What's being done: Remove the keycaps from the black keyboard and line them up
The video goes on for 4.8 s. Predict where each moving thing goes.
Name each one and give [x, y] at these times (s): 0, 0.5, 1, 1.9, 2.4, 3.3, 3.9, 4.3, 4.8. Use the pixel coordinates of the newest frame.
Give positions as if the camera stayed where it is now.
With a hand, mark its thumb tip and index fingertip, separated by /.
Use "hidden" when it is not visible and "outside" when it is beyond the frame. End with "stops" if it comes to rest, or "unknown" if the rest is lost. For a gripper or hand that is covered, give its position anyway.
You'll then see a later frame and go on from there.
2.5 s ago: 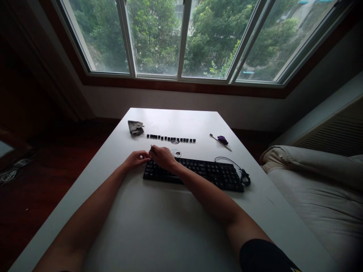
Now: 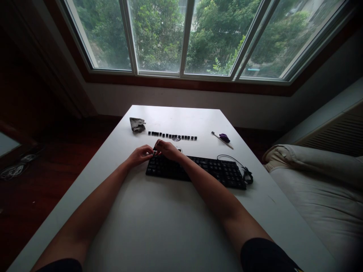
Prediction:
black keycap: [155, 153] [153, 152] [152, 150] [147, 144] [143, 138] stops
left hand: [153, 156]/[154, 154] [154, 155]/[153, 152] [152, 153]/[154, 147] [148, 146]/[149, 144] [145, 140]/[145, 138] [143, 138]/[143, 136] [145, 137]/[145, 134] [144, 136]/[142, 133] [151, 155]/[153, 152]
right hand: [156, 147]/[156, 149] [157, 145]/[157, 147] [160, 141]/[161, 144] [162, 140]/[163, 143] [163, 141]/[163, 143] [162, 141]/[163, 144] [162, 141]/[163, 144] [162, 141]/[162, 143] [159, 144]/[159, 145]

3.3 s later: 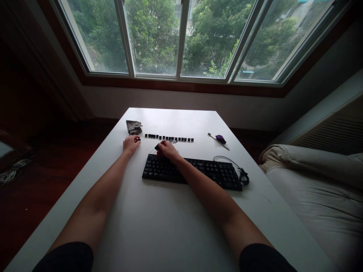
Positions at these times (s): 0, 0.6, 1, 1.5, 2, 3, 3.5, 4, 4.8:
left hand: [139, 141]/[139, 139] [142, 140]/[141, 137] [140, 139]/[138, 135] [147, 158]/[149, 155] [147, 158]/[151, 156] [152, 159]/[154, 159] [153, 159]/[154, 158] stops
right hand: [158, 144]/[159, 147] [158, 144]/[159, 147] [158, 144]/[158, 146] [155, 147]/[155, 147] [154, 149]/[154, 150] [153, 155]/[151, 154] [155, 153]/[153, 154] [155, 150]/[154, 151] [157, 147]/[157, 150]

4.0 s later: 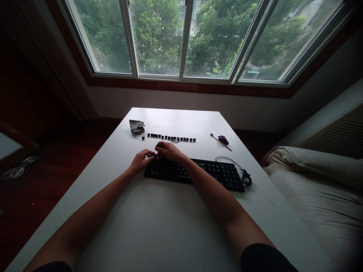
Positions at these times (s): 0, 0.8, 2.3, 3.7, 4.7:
black keycap: [156, 156] [157, 155] [146, 137] stops
left hand: [154, 157]/[156, 155] [155, 158]/[158, 155] [147, 139]/[147, 136] [146, 139]/[148, 136] [153, 153]/[155, 154]

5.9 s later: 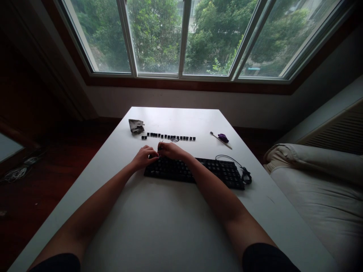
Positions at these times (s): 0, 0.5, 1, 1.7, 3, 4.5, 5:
wire keycap puller with black handle: [159, 147] [160, 144] [162, 143] stops
left hand: [158, 158]/[158, 157] [158, 156]/[160, 155] [156, 153]/[158, 147] [157, 154]/[162, 152] [158, 154]/[161, 151] [159, 156]/[162, 155] [159, 155]/[162, 153]
right hand: [160, 153]/[159, 152] [160, 150]/[160, 149] [160, 146]/[161, 146] [162, 145]/[164, 145] [162, 143]/[164, 143] [162, 147]/[162, 147] [161, 146]/[163, 146]

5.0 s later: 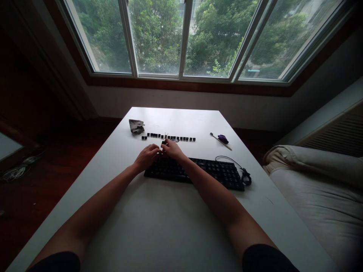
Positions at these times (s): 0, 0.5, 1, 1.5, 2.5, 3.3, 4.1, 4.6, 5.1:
black keycap: [160, 152] [158, 149] [157, 149] [159, 150] [158, 151] [150, 143] [149, 138] stops
left hand: [159, 155]/[162, 154] [158, 150]/[156, 145] [158, 150]/[158, 146] [158, 153]/[161, 150] [158, 156]/[161, 153] [150, 144]/[151, 142] [150, 137]/[151, 137] stops

